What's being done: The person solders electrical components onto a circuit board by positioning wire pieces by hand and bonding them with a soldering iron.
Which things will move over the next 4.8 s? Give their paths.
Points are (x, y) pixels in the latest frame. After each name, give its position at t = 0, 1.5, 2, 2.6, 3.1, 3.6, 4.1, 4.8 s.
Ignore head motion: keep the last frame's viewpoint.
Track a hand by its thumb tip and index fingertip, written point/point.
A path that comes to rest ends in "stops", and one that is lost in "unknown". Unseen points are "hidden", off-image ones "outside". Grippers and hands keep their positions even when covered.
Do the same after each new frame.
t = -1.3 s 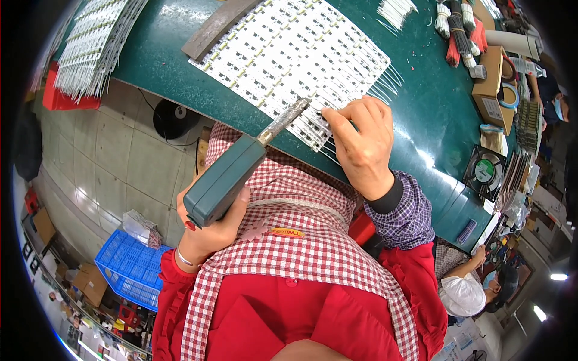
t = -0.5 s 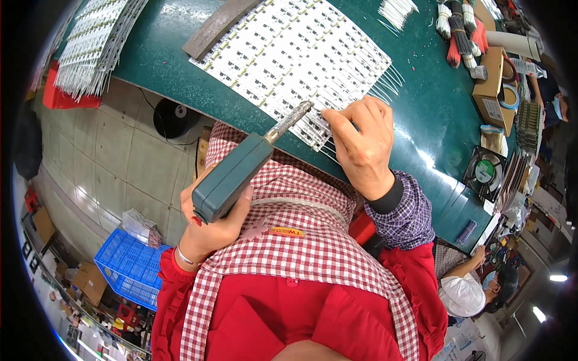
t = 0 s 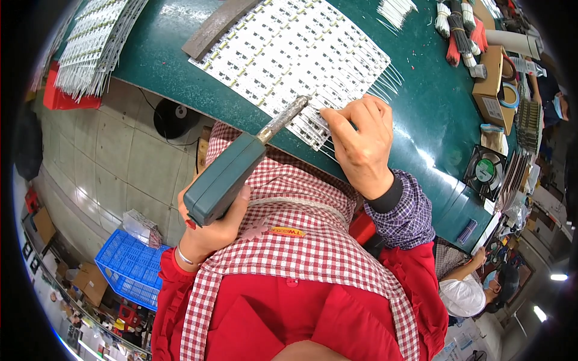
dark green soldering gun: (229, 174) (93, 48) (169, 30) (211, 172) (221, 173) (205, 179) (184, 184) (202, 183)
left hand: (245, 193)/(241, 180) (179, 1)/outside (199, 74)/(201, 47) (232, 196)/(222, 176) (238, 194)/(232, 187) (229, 196)/(221, 181) (210, 202)/(197, 177) (219, 198)/(212, 188)
right hand: (335, 121)/(325, 112) (330, 132)/(322, 117) (337, 129)/(330, 119) (327, 124)/(324, 120) (325, 126)/(323, 121) (326, 125)/(322, 120) (303, 129)/(298, 121) (294, 123)/(290, 114)

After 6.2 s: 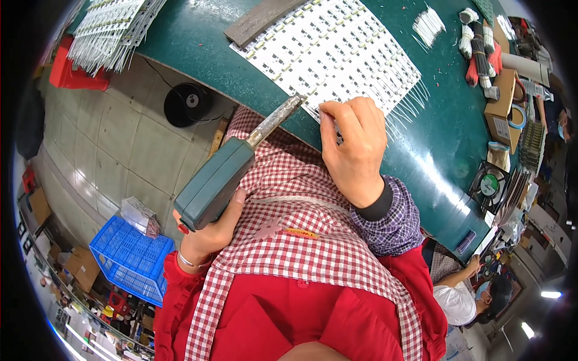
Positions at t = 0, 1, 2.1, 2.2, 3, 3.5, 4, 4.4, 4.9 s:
dark green soldering gun: (219, 179) (222, 181) (232, 174) (220, 179) (222, 155) (221, 158) (212, 169) (222, 174) (232, 174)
small bunch of short white wires: hidden hidden hidden hidden (425, 40) (422, 41) (330, 101) (323, 106) (323, 106)
left hand: (242, 196)/(236, 181) (240, 195)/(235, 182) (246, 190)/(241, 176) (243, 194)/(240, 181) (251, 175)/(247, 155) (251, 175)/(245, 156) (245, 193)/(233, 162) (246, 192)/(240, 178) (249, 191)/(242, 176)
right hand: (326, 117)/(327, 110) (325, 116)/(324, 112) (326, 110)/(326, 106) (326, 109)/(328, 106) (425, 46)/(429, 44) (426, 43)/(428, 43) (344, 112)/(342, 100) (341, 117)/(335, 104) (343, 121)/(336, 106)

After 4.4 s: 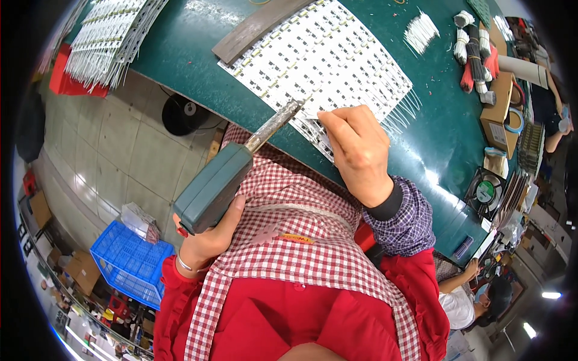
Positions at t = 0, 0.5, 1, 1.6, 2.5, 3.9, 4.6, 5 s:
dark green soldering gun: (218, 182) (227, 183) (228, 185) (222, 187) (230, 180) (235, 176) (225, 178) (231, 176)
right hand: (331, 128)/(324, 115) (333, 131)/(325, 117) (334, 132)/(326, 118) (335, 134)/(327, 120) (332, 129)/(325, 114) (336, 128)/(332, 111) stops

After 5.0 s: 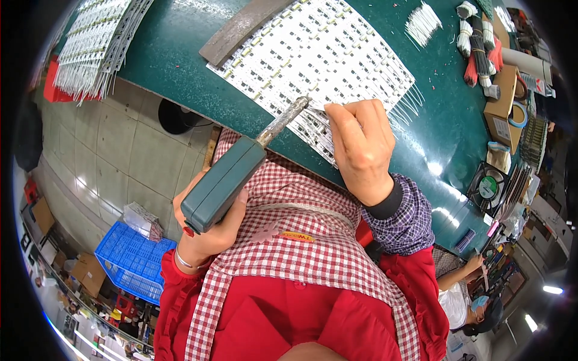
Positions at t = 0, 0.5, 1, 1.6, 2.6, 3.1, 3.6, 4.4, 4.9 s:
dark green soldering gun: (228, 180) (221, 181) (226, 179) (172, 143) (224, 172) (218, 177) (216, 175) (230, 171) (227, 173)
left hand: (240, 194)/(237, 182) (239, 195)/(234, 181) (237, 195)/(236, 182) (187, 188)/(198, 150) (243, 195)/(237, 183) (242, 200)/(234, 184) (243, 201)/(237, 175) (248, 194)/(242, 175) (244, 197)/(239, 182)

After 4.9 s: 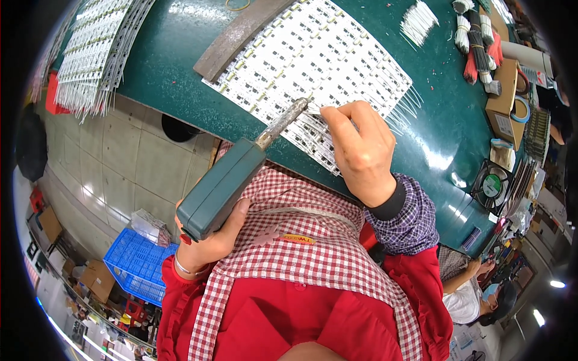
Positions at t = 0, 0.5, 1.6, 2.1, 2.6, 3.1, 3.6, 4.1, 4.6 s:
dark green soldering gun: (226, 183) (228, 182) (233, 178) (224, 182) (227, 177) (234, 172) (225, 177) (228, 171) (237, 167)
small bunch of short white wires: (316, 110) (316, 110) (320, 105) (320, 106) (322, 99) (326, 102) (325, 102) (334, 98) (330, 95)
left hand: (244, 205)/(239, 191) (244, 203)/(240, 191) (249, 200)/(244, 185) (245, 204)/(241, 188) (247, 198)/(242, 185) (249, 197)/(246, 184) (245, 199)/(243, 178) (248, 195)/(243, 178) (253, 191)/(249, 177)
right hand: (334, 129)/(329, 113) (334, 129)/(329, 113) (338, 125)/(332, 109) (338, 127)/(333, 109) (339, 119)/(334, 101) (341, 119)/(337, 103) (341, 119)/(336, 103) (352, 117)/(347, 101) (346, 111)/(339, 98)

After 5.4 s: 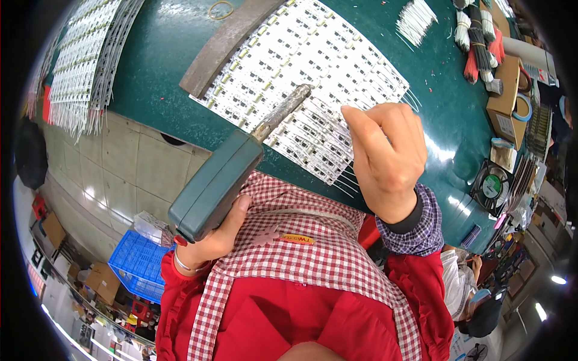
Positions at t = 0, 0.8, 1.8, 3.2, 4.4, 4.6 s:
dark green soldering gun: (221, 180) (236, 173) (236, 168) (238, 168) (240, 161) (238, 162)
small bunch of short white wires: (338, 109) (325, 95) (328, 93) (333, 91) (339, 88) (339, 88)
left hand: (244, 204)/(240, 190) (251, 197)/(247, 181) (255, 194)/(252, 179) (255, 193)/(255, 183) (255, 188)/(259, 179) (250, 190)/(252, 178)
right hand: (355, 130)/(348, 110) (341, 114)/(336, 99) (346, 106)/(340, 95) (349, 105)/(344, 95) (352, 102)/(350, 92) (352, 101)/(350, 92)

